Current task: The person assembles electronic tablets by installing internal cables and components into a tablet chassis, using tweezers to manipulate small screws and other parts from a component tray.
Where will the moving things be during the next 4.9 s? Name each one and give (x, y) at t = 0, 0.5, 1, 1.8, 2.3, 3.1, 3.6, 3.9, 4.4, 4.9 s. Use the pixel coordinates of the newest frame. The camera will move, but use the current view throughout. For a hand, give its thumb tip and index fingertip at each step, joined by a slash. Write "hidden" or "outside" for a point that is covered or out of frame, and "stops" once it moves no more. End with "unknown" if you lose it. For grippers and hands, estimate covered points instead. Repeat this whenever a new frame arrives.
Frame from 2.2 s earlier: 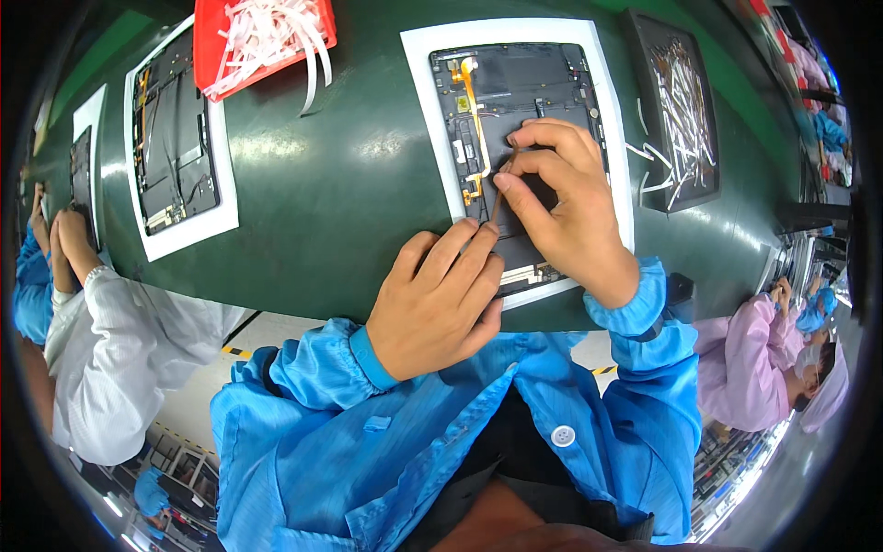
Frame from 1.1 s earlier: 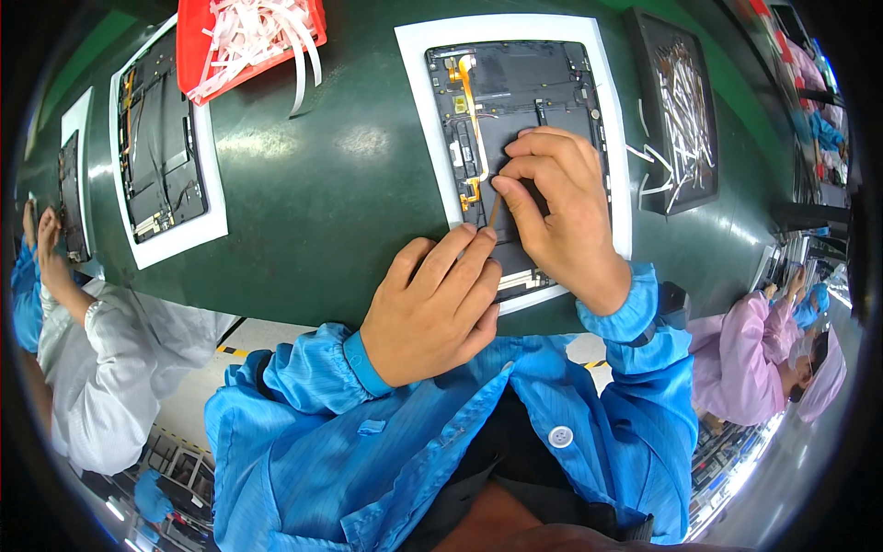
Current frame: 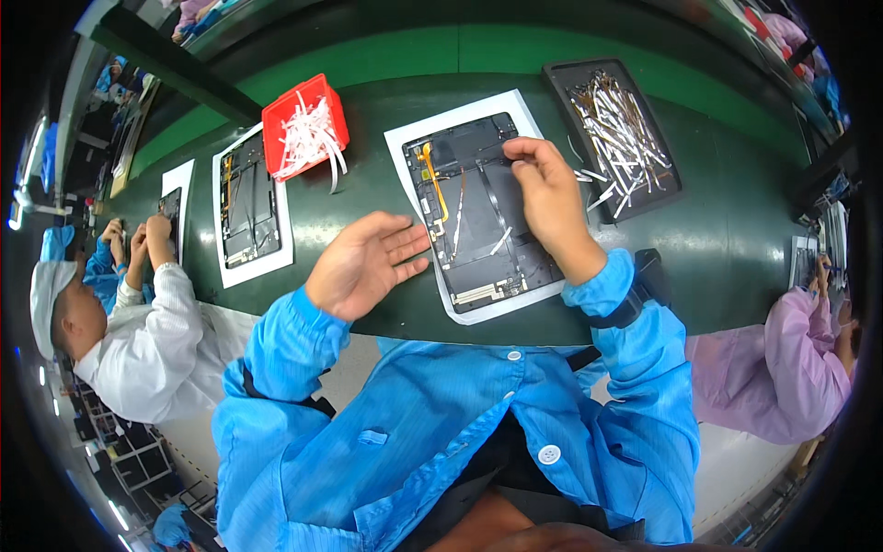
black tablet chassis on white sheet: (480, 207) (474, 191) (318, 198) (259, 204) stops
bunch of white backing strips: (593, 186) (593, 186) (593, 186) (593, 186) (593, 186) (592, 190) (583, 188) (575, 189) (528, 272) (484, 339)
left hand: (390, 214)/(416, 217) (441, 193)/(434, 174) (251, 217)/(242, 197) (298, 229)/(271, 191) (583, 233)/(583, 161) (587, 205)/(590, 173) (555, 193)/(550, 142) (593, 210)/(580, 169) (464, 323)/(489, 334) (487, 306)/(530, 320)
right hand: (515, 160)/(508, 149) (516, 221)/(526, 203) (572, 181)/(575, 174) (618, 162)/(627, 160) (614, 222)/(623, 194) (636, 203)/(639, 194) (636, 181)/(646, 151) (564, 225)/(583, 175) (512, 267)/(541, 216) (500, 347)/(502, 302)

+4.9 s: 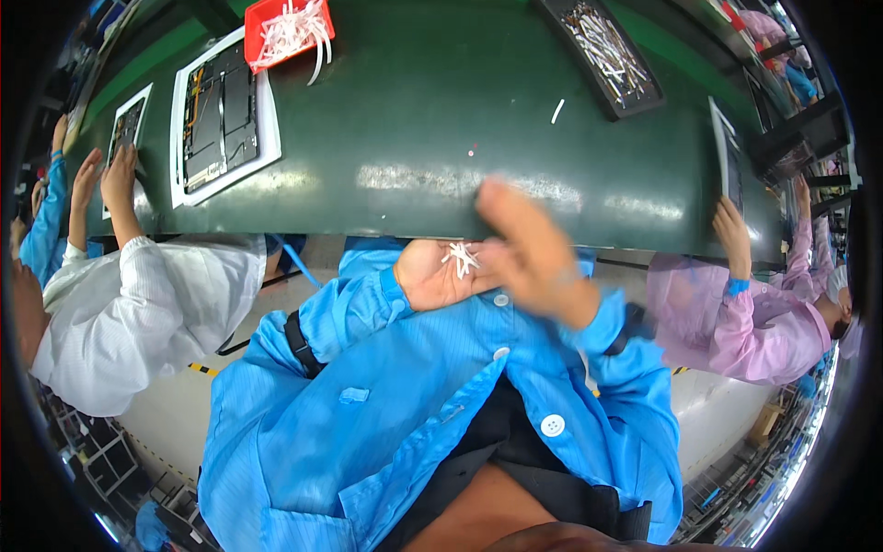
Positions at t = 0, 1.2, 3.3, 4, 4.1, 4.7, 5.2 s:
red plastic bin: (288, 29) (288, 29) (288, 29) (288, 29) (288, 29) (290, 29) (249, 282)
bunch of white backing strips: (459, 257) (273, 28) hidden hidden hidden hidden hidden
left hand: (463, 218)/(509, 233) (255, 8)/(272, 7) (207, 119)/(203, 122) (375, 286)/(380, 289) (376, 292)/(380, 295) (358, 278)/(358, 283) (367, 265)/(368, 267)
right hand: (484, 253)/(486, 200) (455, 203)/(454, 157) (502, 192)/(504, 193) (482, 185)/(483, 183) (477, 184)/(477, 181) outside/(368, 10) (331, 195)/(358, 199)

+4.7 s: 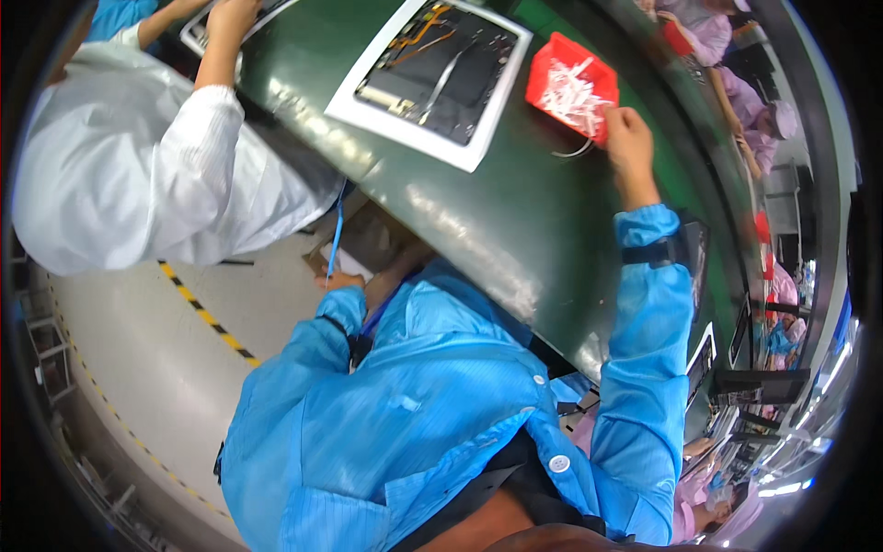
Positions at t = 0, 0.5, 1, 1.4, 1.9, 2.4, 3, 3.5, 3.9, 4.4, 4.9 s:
black tablet chassis on white sheet: (701, 364) (701, 364) (701, 364) (701, 364) (701, 364) (701, 364) (701, 364) (701, 364) (701, 364) (701, 364) (672, 359)
red plastic bin: (573, 90) (468, 314) (382, 270) (376, 274) (357, 265) (338, 265) (350, 284) (559, 227) (563, 82) (584, 89) (584, 89)
left hand: (354, 275)/(349, 277) (371, 270)/(367, 270) (347, 257)/(362, 256) (346, 261)/(361, 261) (353, 246)/(333, 251) (349, 253)/(327, 245) (323, 260)/(339, 245) (507, 173)/(521, 147) (535, 237)/(579, 236) (590, 304)/(607, 302) (620, 379)/(615, 375)
right hand: (604, 103)/(599, 118) (546, 281)/(555, 297) (402, 262)/(413, 262) (392, 259)/(405, 267) (392, 276)/(403, 280) (390, 283)/(398, 284) (388, 368)/(382, 345) (589, 201)/(585, 188) (578, 72)/(579, 76) (691, 300)/(697, 299) (677, 376)/(674, 388)

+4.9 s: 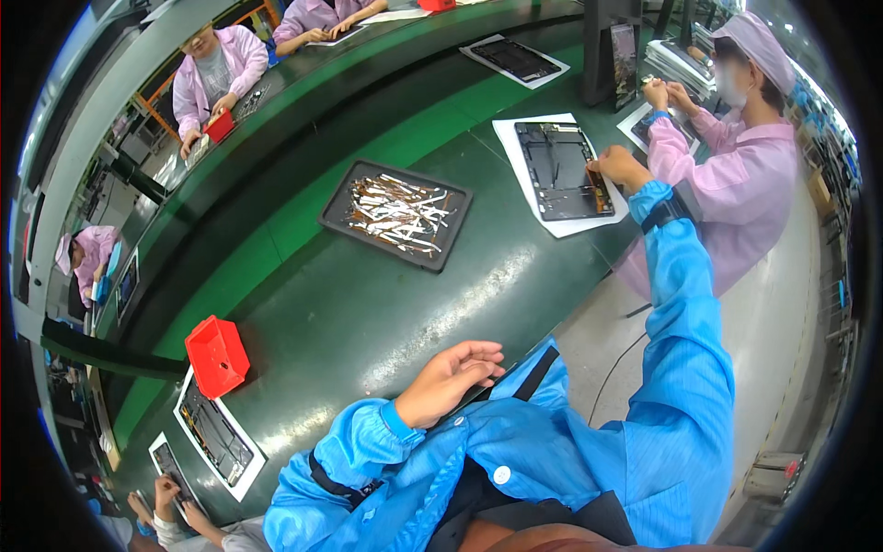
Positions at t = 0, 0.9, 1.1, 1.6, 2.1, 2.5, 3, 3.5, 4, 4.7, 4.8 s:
black tablet chassis on white sheet: (563, 171) (415, 365) (357, 381) (379, 425) (343, 339) (340, 331) stops
thin brown flex cable: hidden hidden hidden hidden hidden hidden (486, 210) (455, 192) (441, 177) (380, 358) (381, 358)
left hand: (489, 362)/(498, 347) (298, 351)/(384, 311) (286, 395)/(338, 358) (378, 409)/(382, 371) (313, 419)/(258, 374) (405, 414)/(347, 376) (387, 406)/(339, 365) (382, 406)/(336, 364) (401, 411)/(360, 372) (379, 378)/(400, 364) (364, 381)/(383, 365)
right hand: (587, 166)/(604, 168) (478, 321)/(451, 281) (432, 344)/(408, 312) (380, 376)/(285, 337) (375, 315)/(378, 317) (436, 261)/(444, 252) (468, 214)/(470, 205) (456, 197)/(455, 190) (447, 178)/(443, 177) (371, 335)/(348, 319) (371, 328)/(348, 318)

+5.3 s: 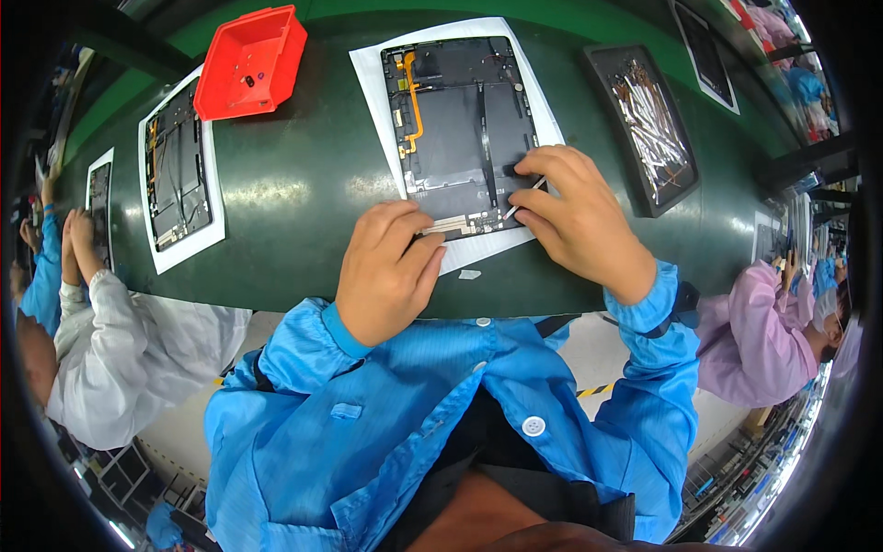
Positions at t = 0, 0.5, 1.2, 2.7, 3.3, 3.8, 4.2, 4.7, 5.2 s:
thin brown flex cable: (524, 197) (522, 191) (451, 178) (453, 192) (473, 153) (468, 153) stops
left hand: (434, 254)/(439, 235) (461, 275)/(467, 261) (437, 258)/(437, 247) (430, 267)/(435, 256) (446, 283)/(442, 259) (445, 279)/(439, 259) (450, 281)/(442, 260) (451, 276)/(445, 257) (446, 275)/(447, 253)
right hand: (530, 216)/(526, 200) (535, 200)/(537, 193) (448, 238)/(448, 221) (450, 247)/(448, 254) (462, 202)/(464, 216) (457, 206)/(459, 218) (460, 210)/(462, 219) (457, 209)/(460, 219) (454, 209)/(455, 223)

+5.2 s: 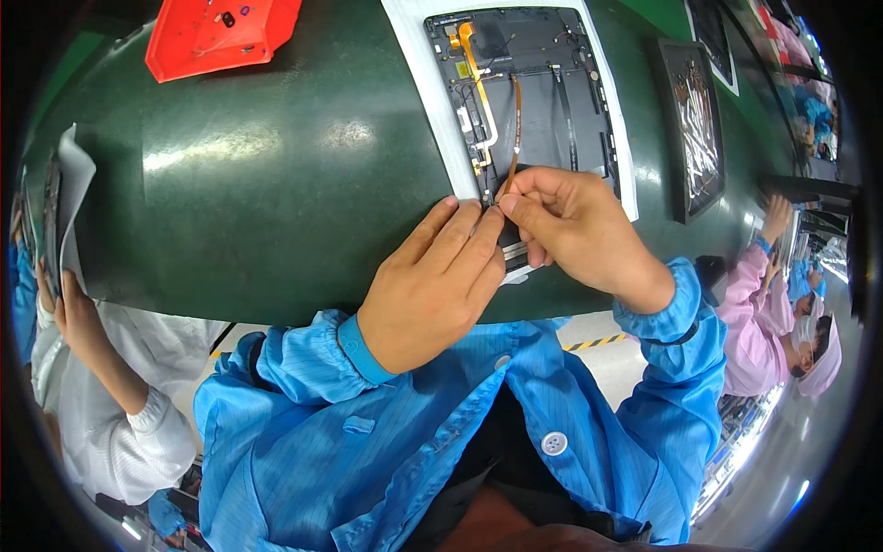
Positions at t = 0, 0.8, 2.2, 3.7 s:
thin brown flex cable: (516, 132) (476, 227) (475, 239) (510, 232)
left hand: (484, 275)/(487, 250) (450, 265)/(455, 250) (449, 255)/(463, 242) (494, 247)/(479, 196)
right hand: (501, 201)/(497, 214) (513, 231)/(502, 202) (488, 250)/(488, 238) (517, 211)/(513, 190)

